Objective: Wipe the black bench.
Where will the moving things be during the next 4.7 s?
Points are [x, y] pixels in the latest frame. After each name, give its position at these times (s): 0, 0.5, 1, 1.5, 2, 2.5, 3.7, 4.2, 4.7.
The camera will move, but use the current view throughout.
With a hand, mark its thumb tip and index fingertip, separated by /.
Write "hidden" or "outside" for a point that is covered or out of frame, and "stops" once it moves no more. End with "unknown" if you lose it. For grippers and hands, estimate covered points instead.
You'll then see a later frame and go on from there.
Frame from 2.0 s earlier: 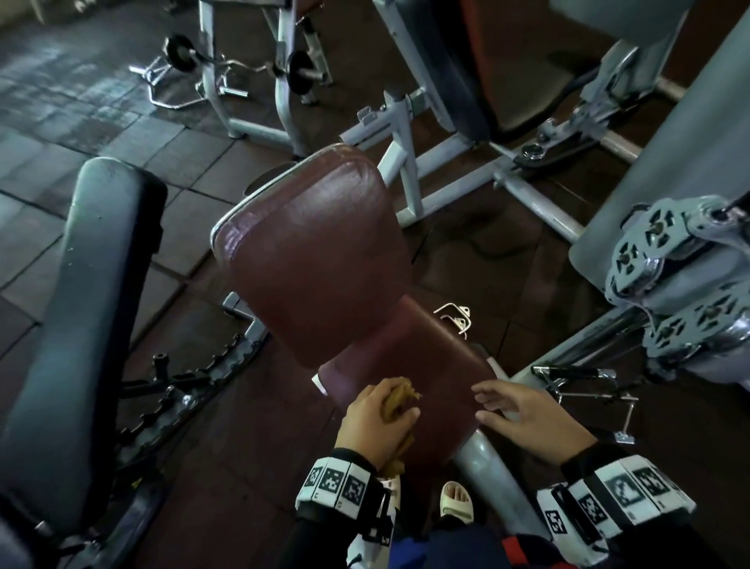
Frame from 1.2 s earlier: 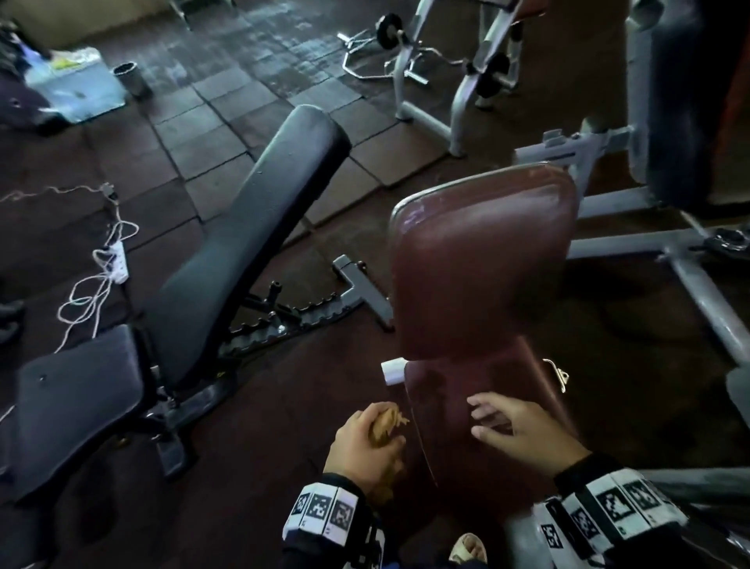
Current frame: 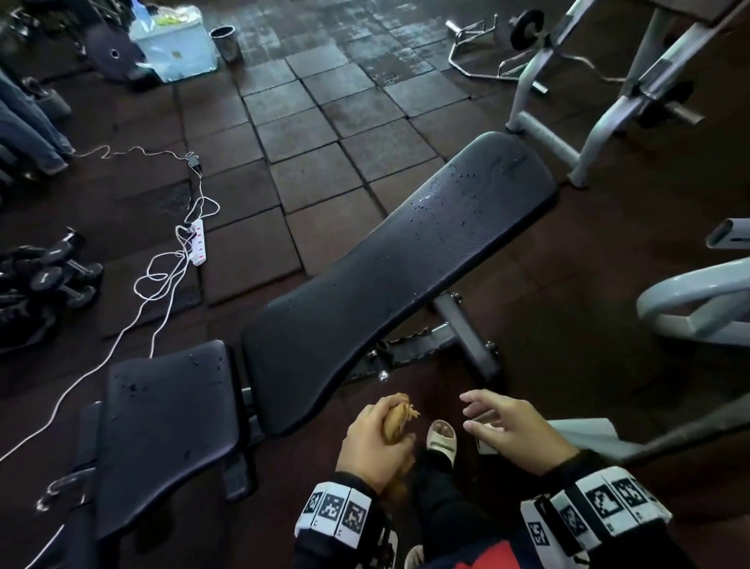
yellow-brown cleaning cloth: [397, 425] [439, 280] [501, 223] [520, 193] [489, 203] [530, 183] [488, 223] [536, 193] [530, 202]
left hand: [415, 438]/[415, 403] [456, 293]/[442, 258] [486, 230]/[504, 200] [456, 227]/[469, 185] [441, 235]/[458, 185] stops
right hand: [464, 428]/[456, 404] [473, 286]/[467, 277] [505, 228]/[509, 222] [532, 197]/[546, 182] [480, 214]/[490, 189] [529, 186]/[541, 165] [470, 240]/[494, 210] [528, 201]/[561, 178] [526, 210]/[557, 186]

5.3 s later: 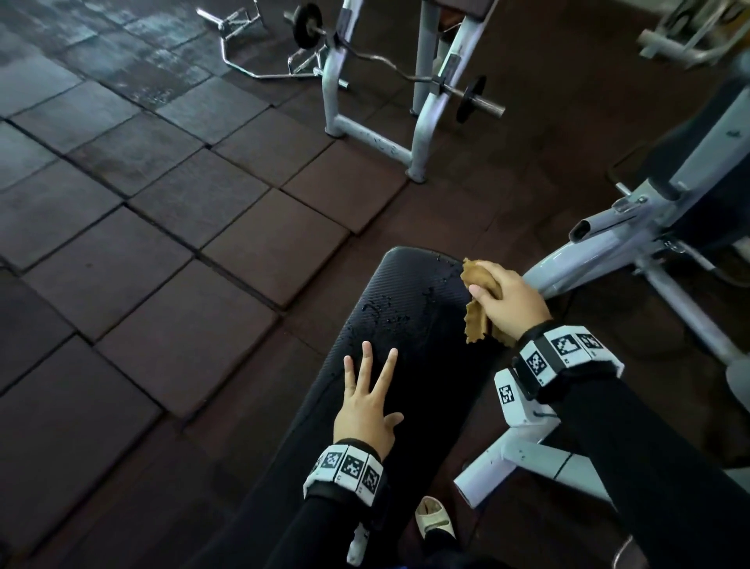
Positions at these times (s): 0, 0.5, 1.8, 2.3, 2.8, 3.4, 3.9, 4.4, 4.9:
yellow-brown cleaning cloth: [479, 300] [474, 296] [423, 278] [393, 347] [402, 278] [421, 261] [390, 273] [379, 300] [438, 371]
left hand: [396, 413]/[398, 349] [397, 413]/[397, 351] [363, 425]/[334, 371] [363, 424]/[331, 371] [363, 424]/[332, 370] [363, 425]/[332, 370] [362, 425]/[330, 373] [334, 494]/[300, 457] [335, 530]/[298, 508]
right hand: [473, 286]/[474, 263] [471, 286]/[465, 255] [408, 296]/[394, 270] [385, 378]/[356, 353] [383, 298]/[361, 274] [399, 271]/[386, 249] [346, 301]/[349, 302] [355, 312]/[346, 299] [414, 407]/[402, 369]

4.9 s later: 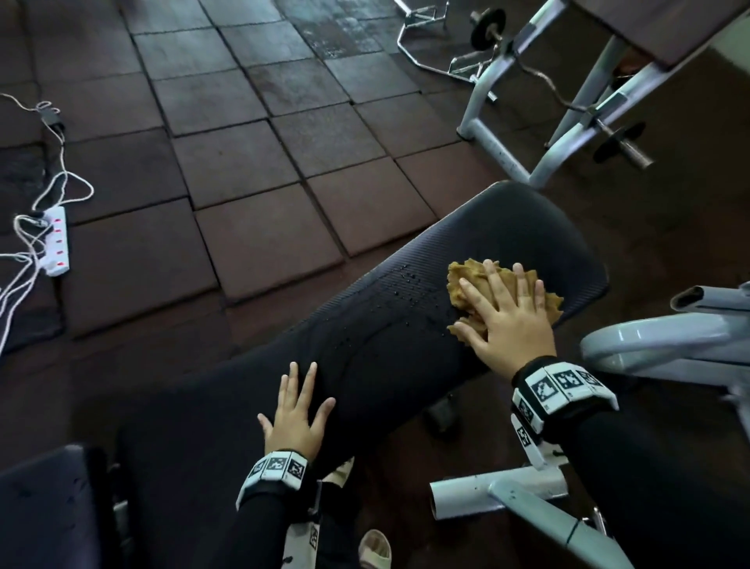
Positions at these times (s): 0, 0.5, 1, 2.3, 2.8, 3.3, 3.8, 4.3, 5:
yellow-brown cleaning cloth: [498, 298] [485, 306] [385, 384] [474, 284] [353, 317] [408, 278] [374, 295] [372, 290] [269, 353]
left hand: [332, 399]/[311, 363] [324, 403]/[309, 371] [318, 404]/[308, 374] [315, 406]/[307, 374] [316, 406]/[308, 375] [317, 406]/[308, 374] [318, 406]/[308, 374] [239, 466]/[203, 448] [225, 474]/[181, 464]
right hand: [459, 321]/[463, 283] [463, 323]/[455, 291] [373, 410]/[352, 391] [448, 292]/[451, 258] [326, 337]/[315, 311] [383, 289]/[378, 260] [360, 313]/[343, 288] [335, 287]/[336, 293] [247, 356]/[240, 350]

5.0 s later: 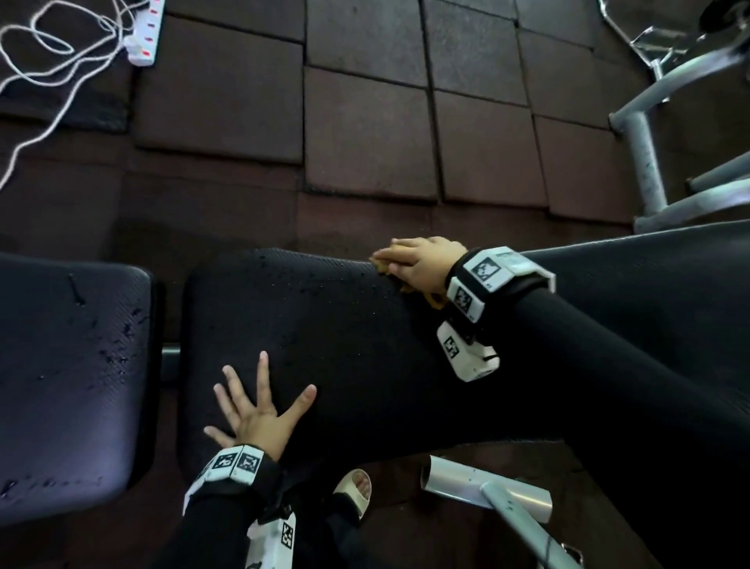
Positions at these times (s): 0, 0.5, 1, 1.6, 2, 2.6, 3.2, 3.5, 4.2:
yellow-brown cleaning cloth: [410, 276] [490, 295] [385, 304] [418, 277] [509, 341] [368, 390] [473, 339] [369, 415] [360, 423]
right hand: [387, 268]/[373, 255] [484, 308]/[449, 293] [375, 331]/[340, 319] [400, 296]/[370, 267] [488, 352]/[477, 319] [352, 425]/[330, 391] [444, 358]/[438, 320] [350, 459]/[330, 417] [337, 456]/[323, 410]

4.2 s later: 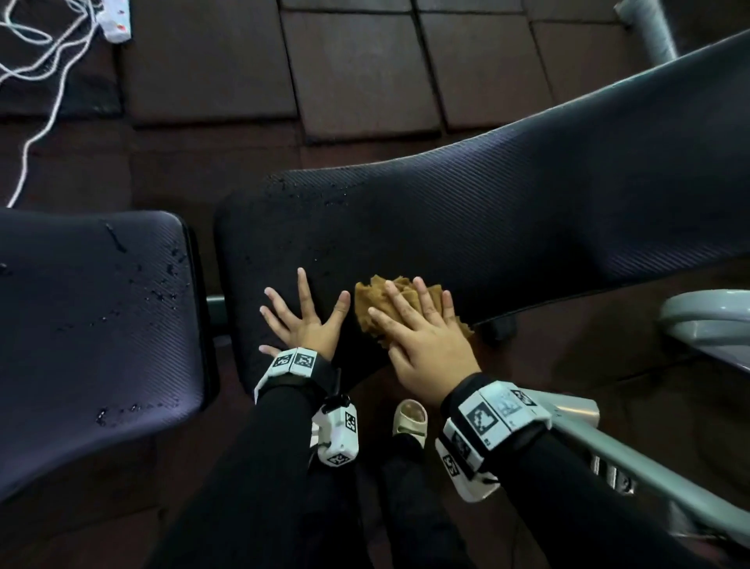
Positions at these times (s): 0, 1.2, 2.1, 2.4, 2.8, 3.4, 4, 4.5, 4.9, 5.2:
yellow-brown cleaning cloth: [404, 310] [338, 361] [327, 351] [287, 366] [312, 322] [261, 335] [330, 307] [363, 228] [313, 258] [348, 201]
left hand: [349, 292]/[302, 268] [333, 347]/[300, 386] [357, 331]/[326, 310] [299, 358]/[264, 349] [335, 299]/[295, 288] [266, 321]/[228, 322] [371, 294]/[333, 268] [405, 240]/[385, 200] [345, 259]/[319, 227] [389, 201]/[370, 166]
right hand: [388, 343]/[367, 304] [437, 267]/[444, 240] [434, 265]/[444, 237] [434, 265]/[445, 236] [434, 264]/[445, 235] [431, 264]/[442, 225] stops

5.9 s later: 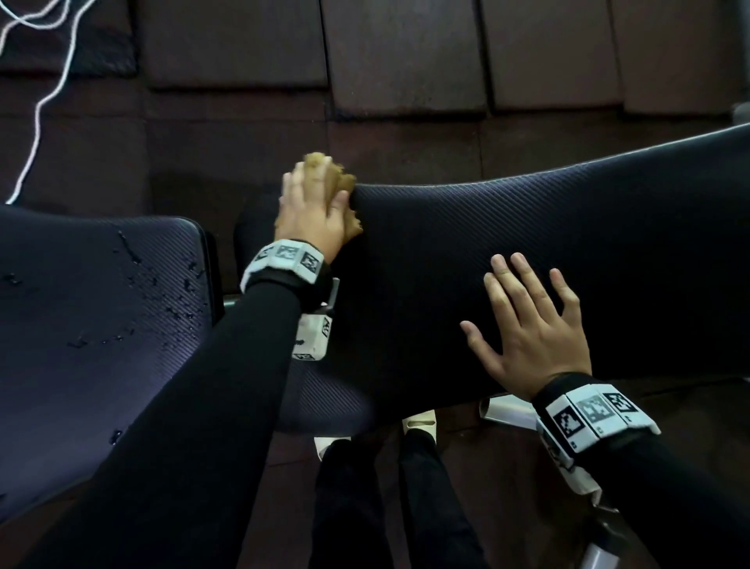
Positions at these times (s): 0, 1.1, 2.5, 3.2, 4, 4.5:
yellow-brown cleaning cloth: [321, 199] [254, 268] [399, 206] [290, 204] [248, 253] [258, 338]
left hand: [341, 194]/[321, 160] [258, 259]/[235, 241] [449, 183]/[439, 181] [309, 170]/[298, 177] [254, 240]/[229, 244] [263, 329]/[240, 330]

